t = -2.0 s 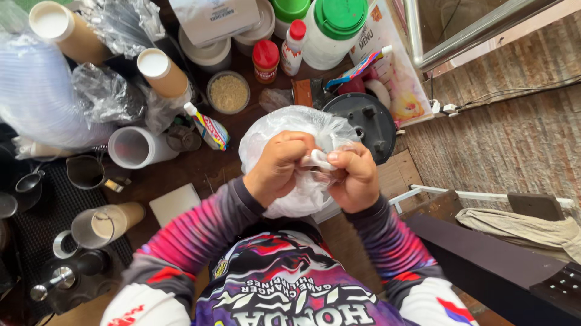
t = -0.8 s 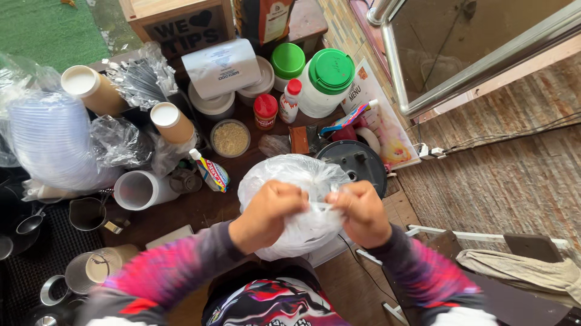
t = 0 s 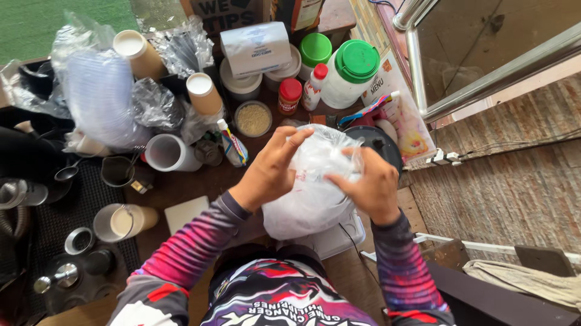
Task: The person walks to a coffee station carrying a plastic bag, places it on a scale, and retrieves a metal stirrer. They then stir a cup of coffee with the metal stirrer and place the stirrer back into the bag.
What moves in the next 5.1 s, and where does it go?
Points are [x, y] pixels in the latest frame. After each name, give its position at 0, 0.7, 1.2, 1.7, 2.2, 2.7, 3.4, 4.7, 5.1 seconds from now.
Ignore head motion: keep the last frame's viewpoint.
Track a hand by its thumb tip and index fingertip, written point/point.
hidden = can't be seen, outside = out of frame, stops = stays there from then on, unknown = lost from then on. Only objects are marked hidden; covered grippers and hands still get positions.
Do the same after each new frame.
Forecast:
white plastic bag of ice: [310, 184] [305, 187] [307, 182] [307, 184] [302, 184] [290, 192] [265, 192] stops
clear glass of milky coffee: [124, 222] [124, 222] [124, 222] [124, 222] [124, 222] [124, 222] [124, 222] [159, 229] [156, 230]
metal bar spoon with fork end: [129, 219] [129, 219] [129, 219] [129, 219] [129, 219] [129, 219] [129, 219] [146, 237] [140, 231]
left hand: [291, 167]/[311, 132] [286, 183]/[279, 165] [292, 198]/[294, 180] [285, 184]/[295, 157] [280, 204]/[275, 163] [266, 209]/[268, 174] [125, 263]/[64, 251] [167, 248]/[140, 217] [164, 251]/[141, 216]
right hand: [334, 178]/[351, 160] [301, 194]/[297, 183] [322, 213]/[314, 209] [321, 176]/[318, 157] [313, 207]/[316, 168] [316, 183]/[308, 168] [115, 229]/[118, 205] [136, 237]/[133, 232] [134, 230]/[129, 227]

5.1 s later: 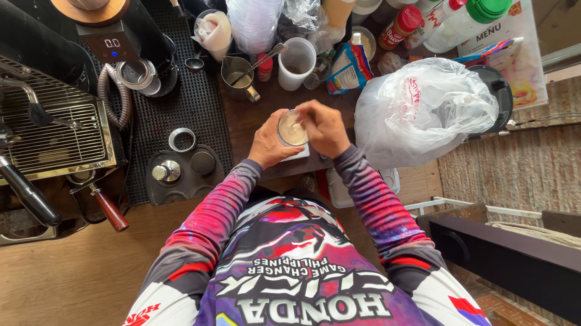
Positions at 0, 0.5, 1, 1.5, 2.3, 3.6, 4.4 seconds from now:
metal bar spoon with fork end: [298, 120] [298, 127] [307, 129] [302, 127] [306, 120] [291, 106] [291, 106]
metal ice tongs: [336, 148] [336, 148] [336, 148] [336, 148] [336, 148] [336, 148] [326, 138]
left hand: [302, 149]/[286, 110] [301, 151]/[290, 111] [302, 150]/[291, 111] [301, 150]/[291, 111] [290, 158]/[271, 123] [281, 154]/[276, 137] [274, 165]/[263, 134]
right hand: [304, 116]/[300, 112] [310, 119]/[304, 116] [316, 116]/[311, 115] [314, 120]/[309, 118] [319, 114]/[312, 113] [299, 103]/[299, 87] [320, 151]/[324, 150]

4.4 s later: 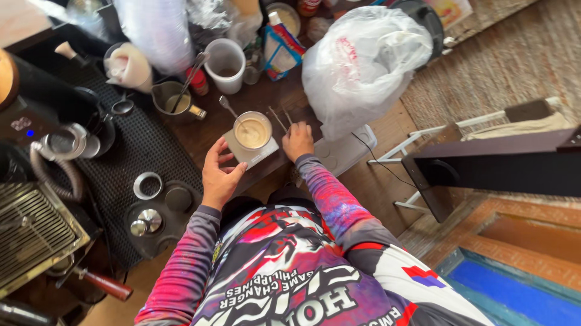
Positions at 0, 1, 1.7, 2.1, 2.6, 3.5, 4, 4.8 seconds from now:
clear glass of milky coffee: [252, 131] [274, 122] [266, 120] [261, 118] [256, 116] [251, 117] stops
metal ice tongs: [282, 120] [408, 49] [408, 48] [419, 52] [377, 61] [265, 117] [262, 118] [265, 114]
clump of ice cubes: hidden hidden hidden [399, 39] [348, 45] [250, 120] stops
left hand: [244, 165]/[222, 139] [287, 136]/[241, 119] [278, 130]/[239, 116] [275, 128]/[236, 113] [271, 129]/[235, 108] stops
right hand: [287, 135]/[291, 133] [409, 60]/[420, 36] [410, 58]/[415, 37] [416, 63]/[424, 43] [384, 75]/[381, 57] [275, 117]/[269, 103] stops

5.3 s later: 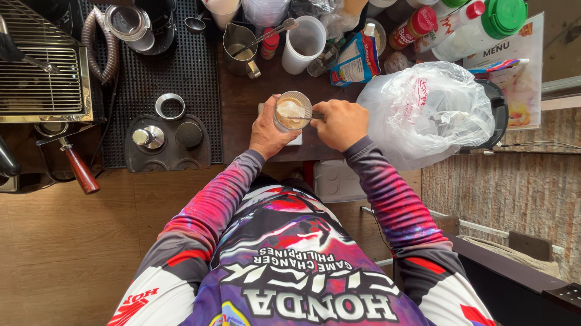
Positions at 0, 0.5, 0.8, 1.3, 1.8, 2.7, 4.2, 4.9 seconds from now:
clear glass of milky coffee: [292, 111] [293, 112] [294, 112] [298, 125] stops
metal ice tongs: [306, 116] [311, 115] [326, 116] [325, 123] [336, 119] outside outside outside
clump of ice cubes: [290, 110] [295, 110] [300, 106] [304, 110] [315, 97] outside outside outside
left hand: [300, 132]/[279, 95] [300, 133]/[280, 97] [300, 137]/[276, 94] [278, 155]/[252, 116] [265, 150]/[245, 122] outside outside outside
right hand: [311, 122]/[316, 109] [320, 126]/[324, 112] [333, 127]/[337, 114] [335, 136]/[334, 127] [346, 127]/[338, 125] [23, 186]/[24, 189] outside/[0, 141] outside/[11, 130]

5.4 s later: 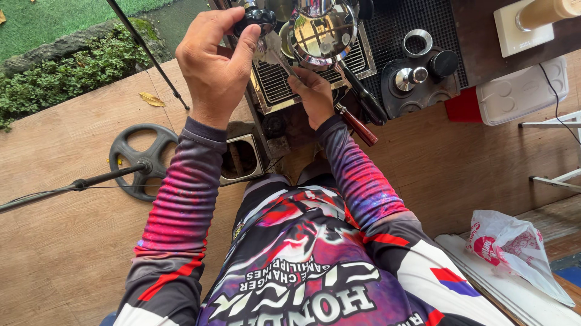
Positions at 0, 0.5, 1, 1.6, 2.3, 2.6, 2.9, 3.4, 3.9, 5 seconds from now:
metal ice tongs: [285, 63] [281, 66] [287, 85] [350, 101] outside outside outside outside outside outside
clump of ice cubes: [269, 47] [268, 47] [268, 65] [308, 84] outside outside outside outside outside outside
left hand: [254, 25]/[242, 11] [242, 30]/[237, 21] [222, 104]/[204, 88] [346, 176]/[347, 169] [457, 131]/[457, 125] [530, 105]/[530, 99] [534, 82]/[529, 78] [534, 28]/[516, 21] outside outside
right hand: [291, 79]/[290, 70] [288, 81]/[286, 75] [297, 99]/[294, 94] [371, 119]/[356, 111] outside outside outside outside outside outside

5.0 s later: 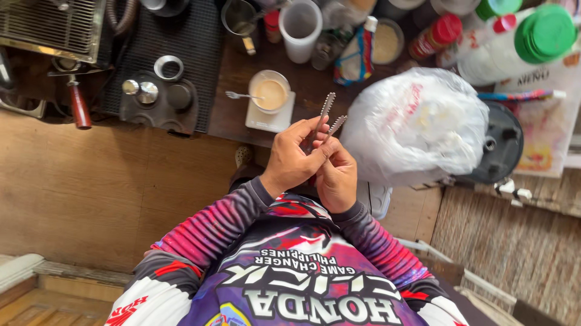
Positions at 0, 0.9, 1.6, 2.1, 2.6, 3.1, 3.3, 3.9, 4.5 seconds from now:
white plastic bag of ice: [414, 125] [414, 125] [414, 125] [414, 125] [414, 125] [430, 132] [423, 130] [427, 135] [423, 139]
metal bar spoon with fork end: [241, 95] [279, 81] [264, 100] stops
metal ice tongs: [327, 120] [248, 95] [248, 93] [248, 103] [247, 114] stops
long twisted metal stirrer: [282, 28] [282, 28] [287, 7] [302, 19] [354, 188] [435, 151] hidden hidden hidden
left hand: [332, 143]/[327, 117] [253, 108]/[237, 95] [252, 110]/[235, 93] [247, 106]/[229, 84] [305, 173]/[307, 164] [442, 115]/[448, 76] [434, 96]/[436, 75] [441, 86]/[449, 72] [441, 89]/[450, 75]
right hand: [319, 151]/[318, 134] [275, 82]/[276, 77] outside [346, 41]/[351, 39] [354, 194]/[357, 163] [447, 197]/[447, 188] [539, 285]/[544, 281] [471, 219]/[471, 209] [512, 257]/[515, 246]

